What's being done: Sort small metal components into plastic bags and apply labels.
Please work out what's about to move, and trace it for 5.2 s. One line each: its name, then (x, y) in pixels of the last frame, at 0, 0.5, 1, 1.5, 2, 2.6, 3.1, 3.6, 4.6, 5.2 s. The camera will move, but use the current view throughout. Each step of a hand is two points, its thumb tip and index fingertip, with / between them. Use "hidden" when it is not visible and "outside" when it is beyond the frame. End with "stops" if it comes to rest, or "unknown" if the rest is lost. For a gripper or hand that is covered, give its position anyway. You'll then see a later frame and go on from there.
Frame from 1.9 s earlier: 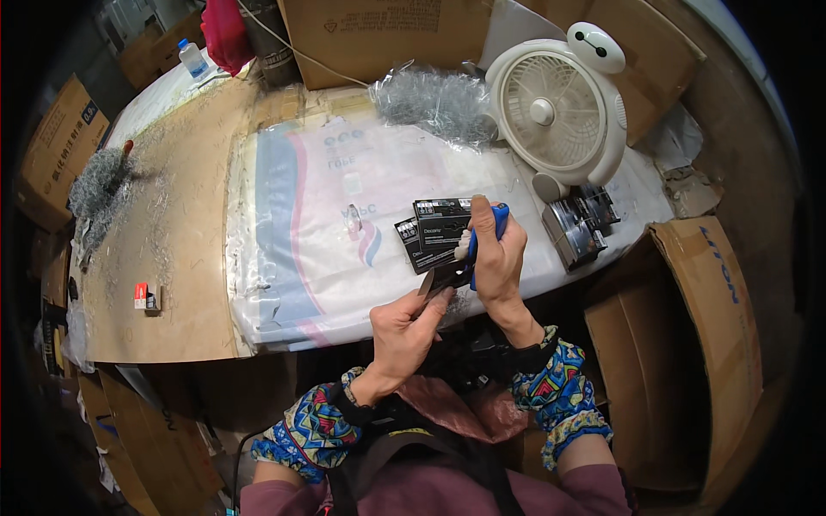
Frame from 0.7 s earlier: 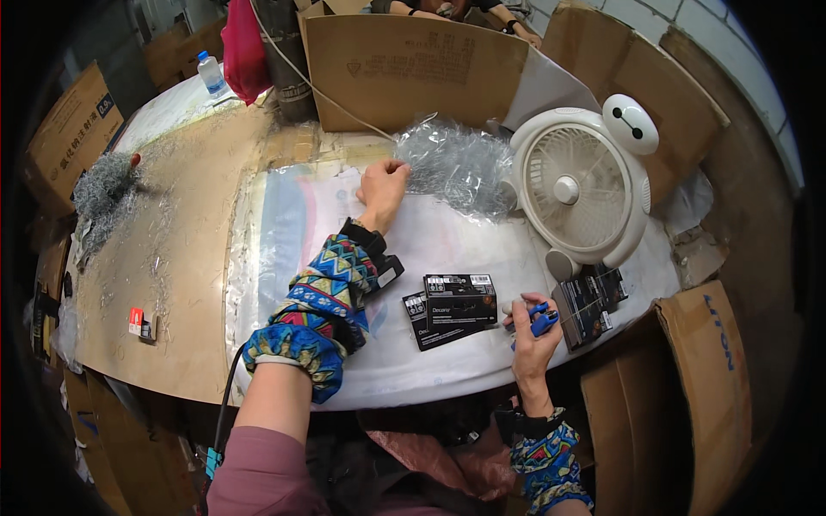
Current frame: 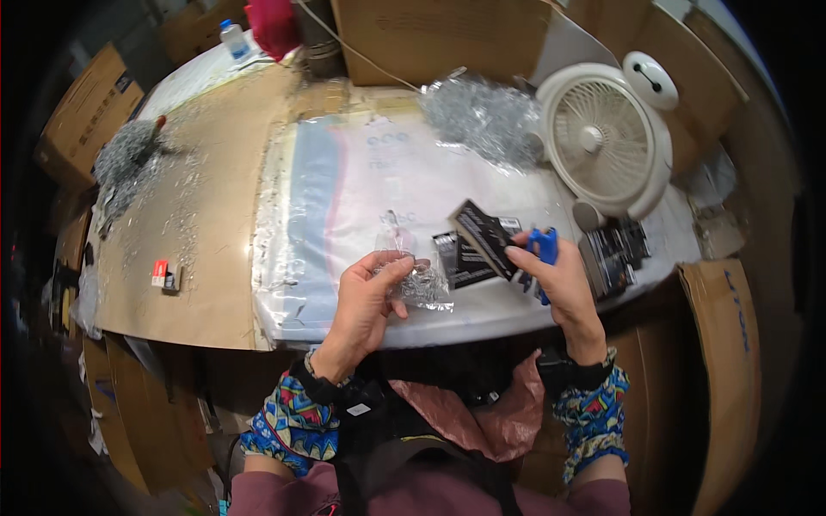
blue stapler: (543, 259) (509, 261) (511, 266) (521, 287) (551, 277) (529, 254) (546, 264) (526, 278) (520, 269) (515, 284)
black header card: (488, 239) (455, 271) (461, 280) (492, 309) hidden hidden hidden hidden hidden hidden
clear bag of metal hooks: (421, 283) (447, 317) (457, 314) hidden hidden hidden hidden hidden hidden hidden
black header card: hidden (494, 240) (494, 240) (494, 240) (494, 240) (491, 237) (487, 237) (463, 269) (453, 287) (471, 302)
clear bag of metal hooks: hidden hidden hidden hidden hidden (386, 179) (404, 262) (440, 310) (444, 321) hidden
left hand: (408, 260)/(410, 257) (444, 291)/(447, 287) (451, 299)/(456, 295) (481, 325)/(480, 326) (430, 151)/(419, 149) (361, 166)/(368, 164) (375, 235)/(390, 234) (428, 293)/(430, 282) (436, 301)/(438, 303) (458, 316)/(461, 310)
right hand: (512, 252)/(515, 244) (479, 272)/(486, 264) (530, 220)/(502, 240) (539, 247)/(512, 263) (555, 243)/(549, 249) (517, 252)/(521, 225) (520, 249)/(524, 241) (494, 271)/(498, 262) (553, 224)/(521, 233) (541, 247)/(512, 255)

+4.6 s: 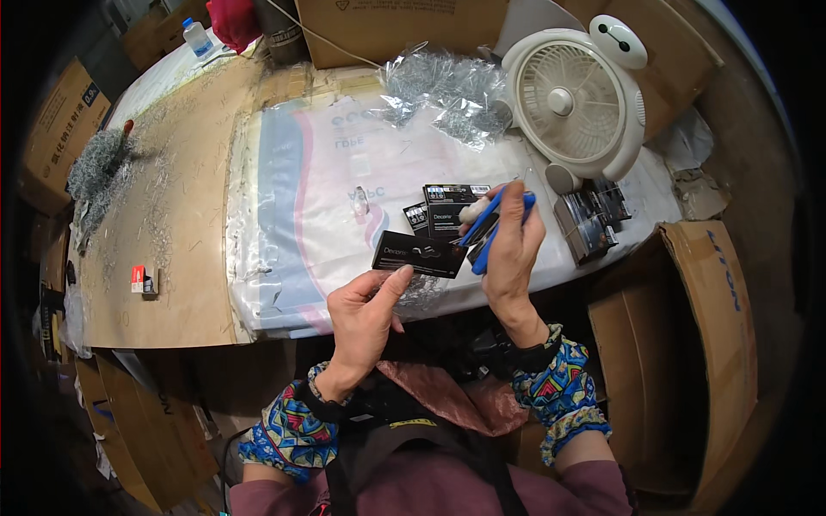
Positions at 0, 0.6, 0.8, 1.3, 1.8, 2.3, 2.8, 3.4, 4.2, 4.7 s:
blue stapler: (490, 232) (487, 247) (488, 264) (505, 232) (522, 217) (507, 256) (471, 249) (491, 237) (493, 273) (523, 244)
black header card: (419, 254) (440, 268) (468, 289) hidden hidden hidden hidden hidden hidden hidden
black header card: (450, 206) (450, 206) (450, 206) (450, 206) (449, 202) (437, 248) (415, 268) (423, 271) (474, 295) hidden
clear bag of metal hooks: hidden hidden hidden hidden (318, 190) (416, 300) (423, 311) (423, 314) hidden hidden
left hand: (407, 273)/(410, 276) (432, 287)/(435, 280) (464, 309)/(461, 303) (389, 111)/(390, 118) (281, 180)/(290, 180) (412, 282)/(415, 272) (413, 288)/(420, 285) (415, 287)/(425, 295) (459, 312)/(457, 315) (444, 140)/(426, 124)
right hand: (520, 182)/(488, 196) (510, 206)/(481, 218) (502, 221)/(479, 240) (484, 229)/(493, 201) (492, 214)/(501, 202) (474, 248)/(477, 242) (445, 263)/(453, 249) (453, 233)/(460, 227) (510, 232)/(487, 244) (525, 209)/(522, 214)

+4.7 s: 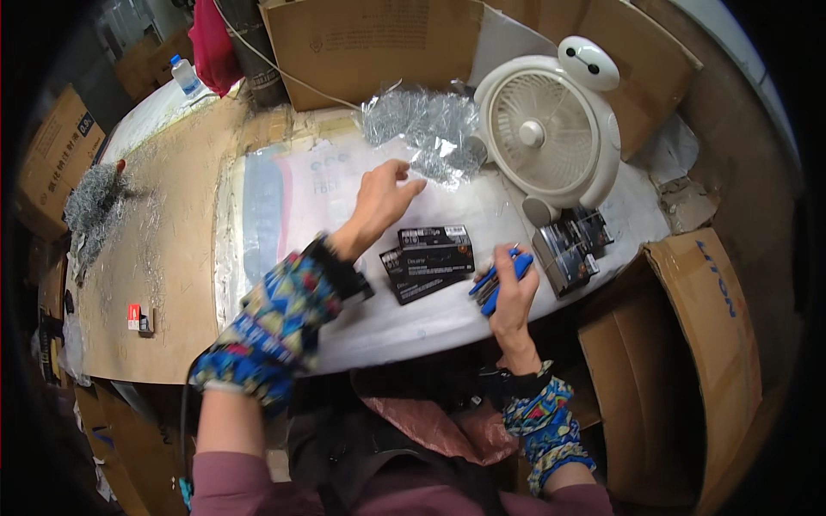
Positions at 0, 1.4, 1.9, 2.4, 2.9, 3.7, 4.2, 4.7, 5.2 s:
blue stapler: (501, 281) (462, 284) (455, 285) (477, 269) (458, 310) (211, 407) (228, 427) stops
black header card: (435, 250) (406, 303) (408, 312) (398, 299) (313, 244) stops
clear bag of metal hooks: hidden (411, 345) (404, 342) (401, 335) (317, 297) stops
left hand: (422, 182)/(405, 166) (403, 325)/(407, 317) (406, 328)/(411, 327) (393, 320)/(397, 322) (298, 293)/(275, 273) (183, 361)/(200, 363) (190, 400)/(202, 400) (193, 395)/(208, 396) (192, 397)/(210, 401)
right hand: (501, 247)/(499, 251) (432, 299)/(440, 286) (463, 237)/(444, 256) (514, 228)/(481, 240) (490, 266)/(470, 274) (243, 477)/(215, 432) (158, 310)/(163, 306) (164, 313)/(170, 306) (181, 293)/(186, 286)

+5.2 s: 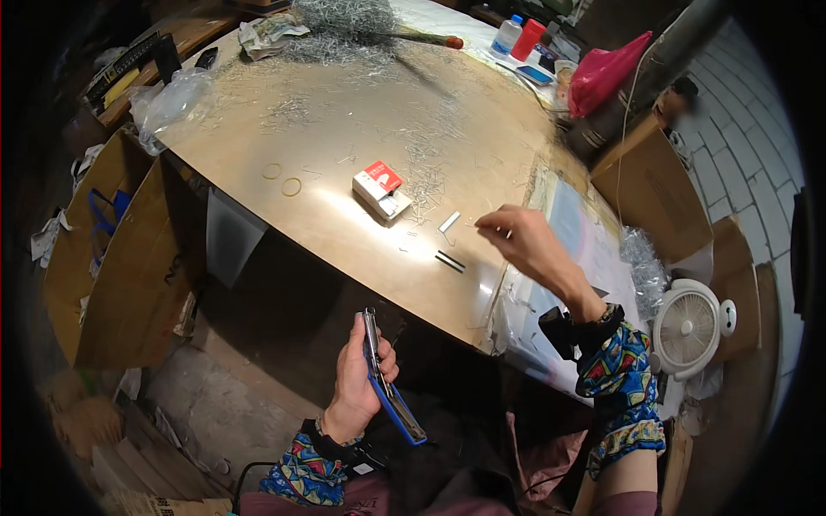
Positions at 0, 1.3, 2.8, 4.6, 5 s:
blue stapler: (386, 381) (499, 427) (575, 417) (606, 378) (594, 380)
black header card: (588, 295) (588, 295) (588, 295) (582, 372) (571, 377)
clear bag of metal hooks: (574, 331) (574, 331) (574, 331) (563, 403) (565, 407)
strip of staples: (449, 261) (545, 365) hidden hidden hidden
left hand: (355, 314)/(377, 334) (508, 360)/(514, 387) (564, 453)/(584, 416) (567, 389)/(560, 378) (568, 389)/(563, 390)
right hand: (485, 231)/(483, 226) (548, 359)/(560, 356) (580, 408)/(563, 393) (598, 381)/(593, 373) (583, 387)/(585, 374)

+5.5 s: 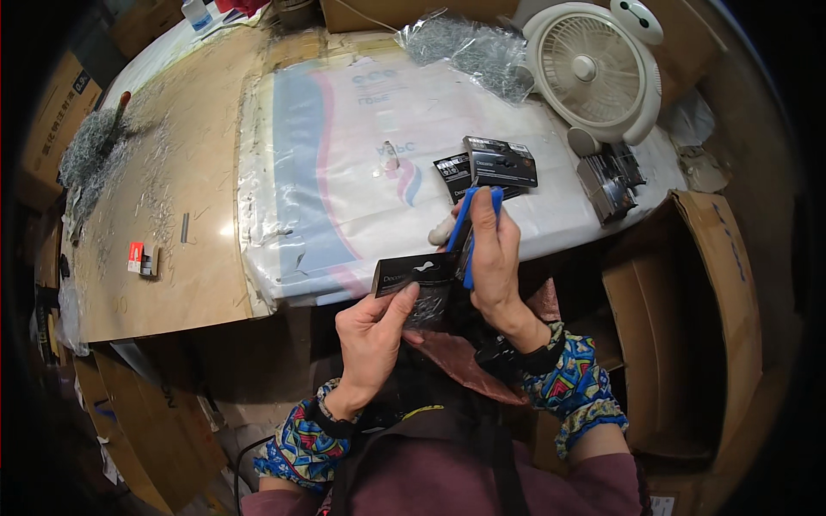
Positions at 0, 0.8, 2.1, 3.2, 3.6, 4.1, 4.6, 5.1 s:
blue stapler: (472, 233) (502, 239) (566, 186) (521, 210) (527, 213) (553, 201) (556, 180) (546, 190)
black header card: (417, 272) (474, 289) hidden hidden hidden hidden hidden hidden
clear bag of metal hooks: (423, 307) (483, 321) hidden hidden hidden hidden hidden hidden
black header card: (501, 163) (501, 163) (504, 162) (456, 228) (487, 247) hidden hidden hidden
clear bag of metal hooks: hidden hidden (413, 207) (460, 263) hidden hidden hidden hidden
clear bag of metal hooks: hidden hidden hidden hidden hidden hidden (378, 42) (395, 204)
left hand: (413, 291)/(418, 284) (470, 334)/(460, 310) (406, 196)/(408, 184) (455, 246)/(458, 244) (476, 263)/(477, 263) (383, 57)/(379, 62) (364, 33)/(365, 34) (379, 192)/(381, 185)
right hand: (486, 191)/(455, 212) (477, 230)/(484, 240) (538, 175)/(535, 169) (540, 169)/(507, 183) (544, 176)/(518, 192) (553, 172)/(548, 177) (533, 175)/(541, 156) (516, 179)/(516, 172)

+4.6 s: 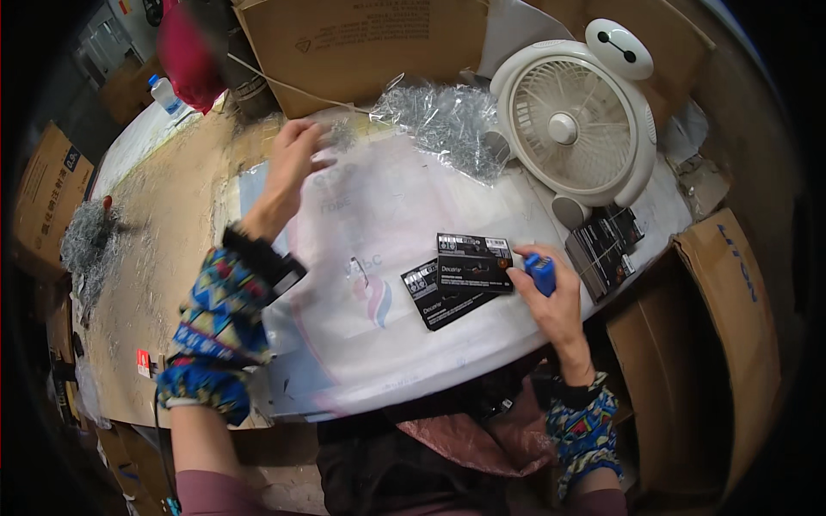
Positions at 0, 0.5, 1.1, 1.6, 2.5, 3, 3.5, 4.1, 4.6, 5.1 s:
blue stapler: (541, 273) (526, 298) (464, 315) (469, 323) (545, 295) (534, 301) (525, 272) (502, 300) (445, 311) (446, 328)
black header card: (474, 263) (454, 289) (401, 347) (409, 350) hidden hidden hidden hidden hidden hidden
clear bag of metal hooks: (336, 134) (366, 335) (404, 387) (408, 385) hidden hidden hidden hidden hidden hidden
black header card: hidden hidden (473, 266) (473, 266) (473, 266) (473, 266) (473, 265) (431, 309) (395, 350) (393, 353)
clear bag of metal hooks: hidden hidden hidden hidden hidden hidden (320, 166) (388, 366) (404, 391) (407, 383)
left hand: (318, 127)/(321, 125) (347, 328)/(351, 314) (389, 367)/(394, 356) (398, 368)/(402, 371) (399, 239)/(396, 241) (374, 113)/(367, 116) (292, 157)/(295, 160) (375, 359)/(379, 336) (386, 367)/(395, 359) (394, 373)/(403, 366)
right hand: (515, 273)/(524, 248) (491, 293)/(493, 279) (435, 337)/(443, 317) (466, 280)/(450, 297) (544, 262)/(532, 271) (529, 279)/(526, 282) (507, 272)/(515, 246) (463, 306)/(468, 292) (420, 341)/(427, 323) (444, 286)/(436, 302)

